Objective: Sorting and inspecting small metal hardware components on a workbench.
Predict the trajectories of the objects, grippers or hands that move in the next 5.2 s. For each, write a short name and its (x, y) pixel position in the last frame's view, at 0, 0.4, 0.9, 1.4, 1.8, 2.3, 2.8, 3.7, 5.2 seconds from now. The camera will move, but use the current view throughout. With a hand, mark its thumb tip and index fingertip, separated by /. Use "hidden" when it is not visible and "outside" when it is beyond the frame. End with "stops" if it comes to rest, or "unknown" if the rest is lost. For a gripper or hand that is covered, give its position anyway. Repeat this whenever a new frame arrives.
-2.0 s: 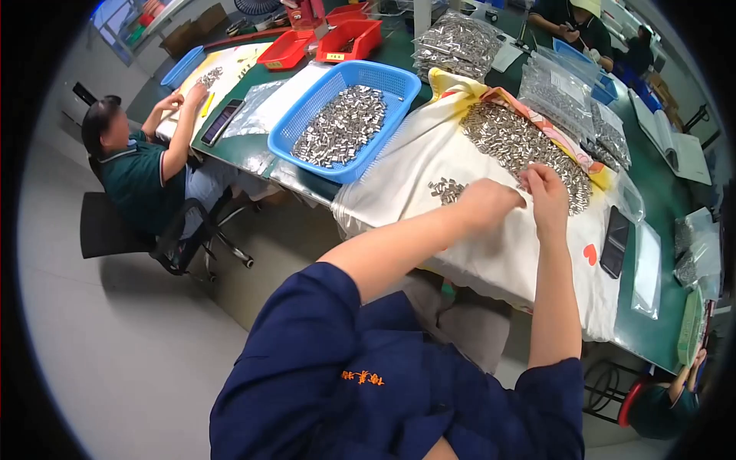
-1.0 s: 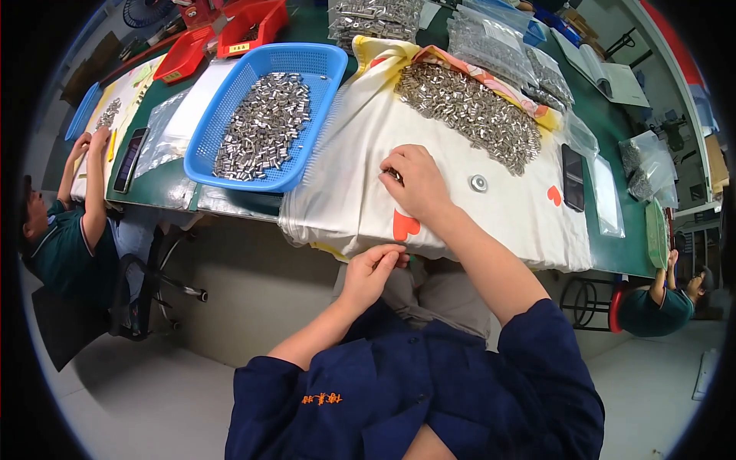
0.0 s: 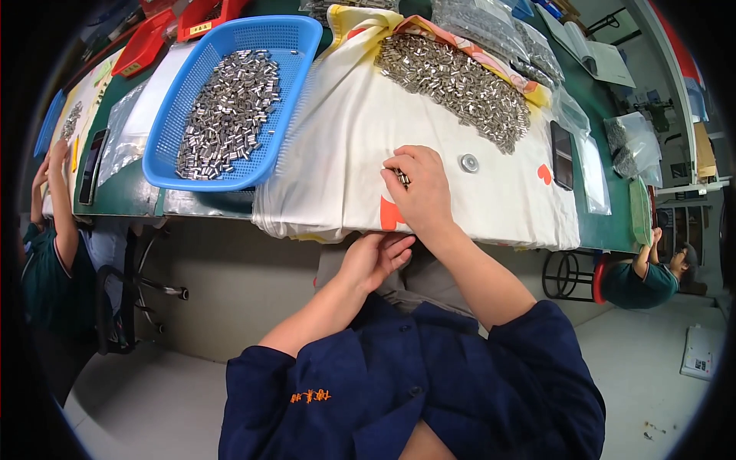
handful of small metal sleeves: (401, 178) (410, 193) (408, 193) (412, 208) (410, 234) (396, 243) (407, 247) (269, 178) hidden
left hand: (385, 226)/(398, 222) (394, 220)/(417, 224) (396, 216)/(425, 224) (398, 213)/(426, 218) (398, 213)/(421, 212) (392, 212)/(419, 218) (404, 225)/(425, 225) (268, 141)/(283, 158) (454, 171)/(461, 157)
right hand: (389, 174)/(392, 166) (399, 190)/(401, 182) (397, 192)/(402, 171) (404, 203)/(406, 192) (403, 229)/(405, 216) (404, 268)/(399, 257) (424, 208)/(417, 194) (472, 261)/(469, 254) (488, 177)/(482, 170)

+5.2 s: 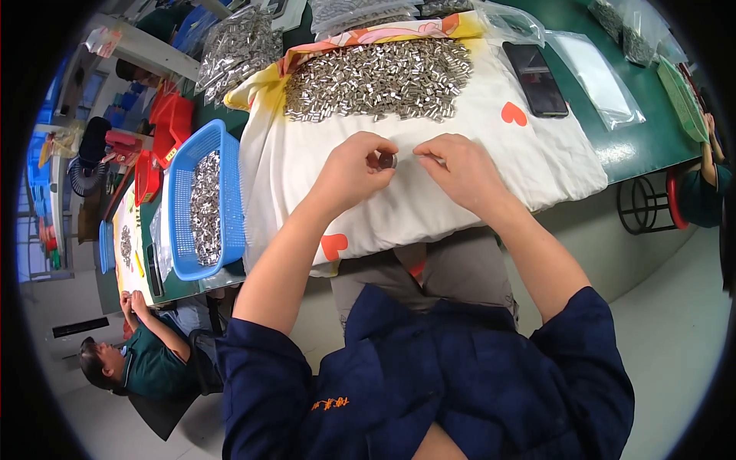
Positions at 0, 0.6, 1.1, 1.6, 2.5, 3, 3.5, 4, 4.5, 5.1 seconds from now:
round steel ring gauge: (386, 160) (339, 133) (338, 146) (341, 165) (323, 143) (322, 150) (330, 171) (326, 153) (328, 150) (327, 159)
small metal sleeve: hidden hidden hidden hidden (327, 140) (325, 147) (324, 174) (324, 201) stops
left hand: (389, 172)/(393, 153) (339, 141)/(340, 120) (338, 151)/(345, 132) (340, 166)/(351, 151) (322, 151)/(326, 130) (322, 155)/(328, 137) (330, 181)/(339, 157) (327, 164)/(332, 144) (331, 160)/(334, 142) (328, 169)/(336, 150)
right hand: (427, 160)/(422, 154) (386, 79)/(386, 63) (363, 88)/(355, 79) (369, 77)/(367, 75) (335, 141)/(334, 136) (339, 144)/(337, 139) (369, 132)/(369, 128) (349, 139)/(349, 138) (341, 149)/(337, 146) (353, 129)/(353, 127)

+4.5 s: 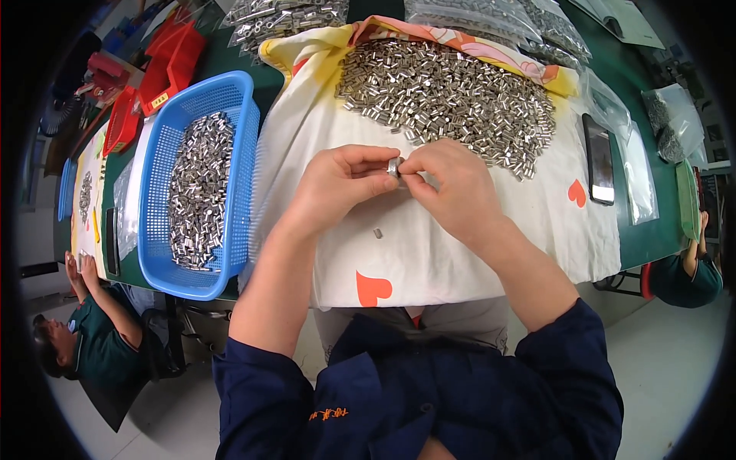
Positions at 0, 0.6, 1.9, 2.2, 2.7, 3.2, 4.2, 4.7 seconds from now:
round steel ring gauge: (394, 168) (397, 183) (393, 172) (402, 199) (391, 159) (387, 157) (397, 187) (381, 159)
small metal sleeve: (400, 168) hidden (382, 228) stops
small metal sleeve: hidden hidden (399, 171) (397, 192) (394, 226) stops
small metal sleeve: hidden hidden hidden (417, 137) (395, 140) (392, 157) (389, 219) (389, 219)
small metal sleeve: hidden hidden hidden hidden hidden hidden (407, 142) (393, 153)
left hand: (392, 181)/(395, 156) (391, 194)/(401, 170) (390, 183)/(395, 159) (393, 212)/(407, 184) (389, 173)/(394, 149) (385, 168)/(387, 142) (392, 201)/(402, 177) (377, 168)/(383, 144)
right hand: (414, 174)/(410, 169) (420, 147)/(420, 143) (410, 175)/(408, 169) (431, 142)/(427, 137) (409, 141)/(405, 134) (406, 159)/(405, 150) (417, 146)/(414, 142) (411, 153)/(408, 148)

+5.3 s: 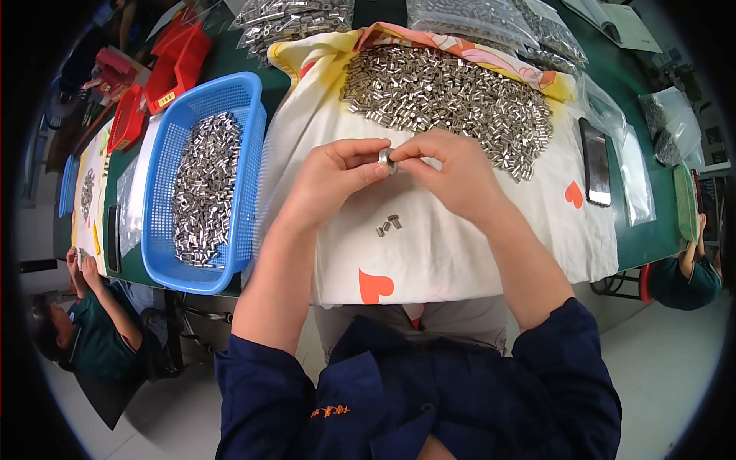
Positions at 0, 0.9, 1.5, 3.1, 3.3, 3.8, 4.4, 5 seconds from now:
round steel ring gauge: (386, 161) (386, 160) (390, 172) (389, 173) (401, 199) (386, 162) (390, 178) (385, 164)
small metal sleeve: (391, 159) (384, 207) (384, 207) hidden hidden hidden hidden hidden
small metal sleeve: hidden hidden hidden hidden (422, 141) (393, 161) (394, 176) hidden
left hand: (383, 168)/(387, 144) (381, 167)/(385, 143) (388, 178)/(391, 157) (386, 185)/(391, 159) (392, 213)/(401, 188) (383, 169)/(388, 145) (387, 187)/(390, 164) (382, 175)/(386, 150)
right hand: (410, 162)/(408, 154) (408, 161)/(402, 156) (404, 173)/(404, 166) (413, 162)/(410, 153) (432, 143)/(435, 144) (406, 164)/(404, 161) (409, 169)/(409, 161) (422, 148)/(422, 147)

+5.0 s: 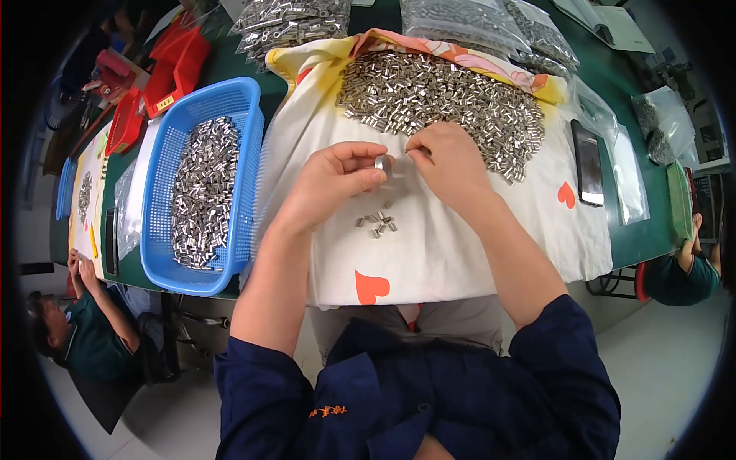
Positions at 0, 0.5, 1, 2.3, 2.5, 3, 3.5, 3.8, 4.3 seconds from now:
round steel ring gauge: (382, 167) (383, 165) (395, 192) (386, 176) (393, 187) (385, 166) (382, 164) (389, 179) (389, 178)
small metal sleeve: (407, 152) (387, 165) hidden hidden hidden hidden hidden hidden hidden
small metal sleeve: hidden hidden (416, 142) (392, 173) hidden hidden hidden hidden hidden
small metal sleeve: hidden hidden hidden hidden (422, 140) (401, 153) (386, 164) hidden hidden
left hand: (379, 178)/(383, 154) (381, 173)/(382, 154) (388, 202)/(396, 179) (383, 185)/(387, 163) (389, 199)/(397, 175) (383, 176)/(385, 154) (381, 172)/(381, 151) (385, 186)/(388, 165) (387, 193)/(394, 169)
right hand: (418, 152)/(417, 151) (401, 166)/(399, 160) (425, 139)/(425, 134) (407, 169)/(404, 160) (430, 135)/(429, 130) (411, 149)/(410, 149) (399, 168)/(401, 159) (410, 166)/(406, 157) (422, 143)/(421, 144)

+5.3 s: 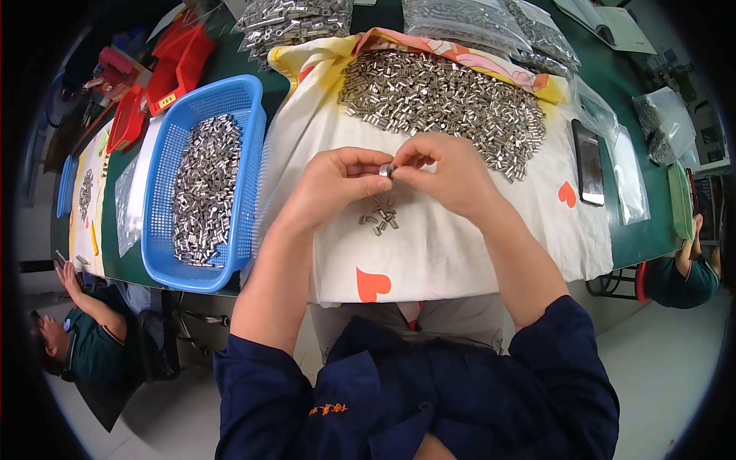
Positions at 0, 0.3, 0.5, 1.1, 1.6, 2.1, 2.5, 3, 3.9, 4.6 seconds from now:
round steel ring gauge: (386, 172) (393, 187) (395, 185) (393, 182) (393, 178) (383, 161) (381, 162) (391, 182) (389, 171) (386, 167)
small metal sleeve: (392, 169) (406, 208) stops
small metal sleeve: hidden hidden hidden hidden hidden (390, 159) (387, 161) (396, 180) hidden hidden
small metal sleeve: hidden hidden hidden hidden hidden hidden hidden hidden (418, 135) (391, 167)
left hand: (385, 181)/(387, 161) (390, 201)/(397, 175) (392, 196)/(397, 175) (393, 193)/(399, 172) (391, 190)/(397, 170) (379, 167)/(382, 147) (379, 168)/(381, 147) (388, 191)/(394, 168) (386, 183)/(392, 162) (384, 172)/(386, 153)
right hand: (404, 171)/(401, 163) (422, 137)/(419, 133) (427, 144)/(425, 140) (424, 143)/(422, 140) (411, 146)/(410, 140) (399, 165)/(396, 161) (398, 165)/(397, 160) (406, 173)/(414, 167) (430, 131)/(430, 125) (405, 169)/(403, 164)

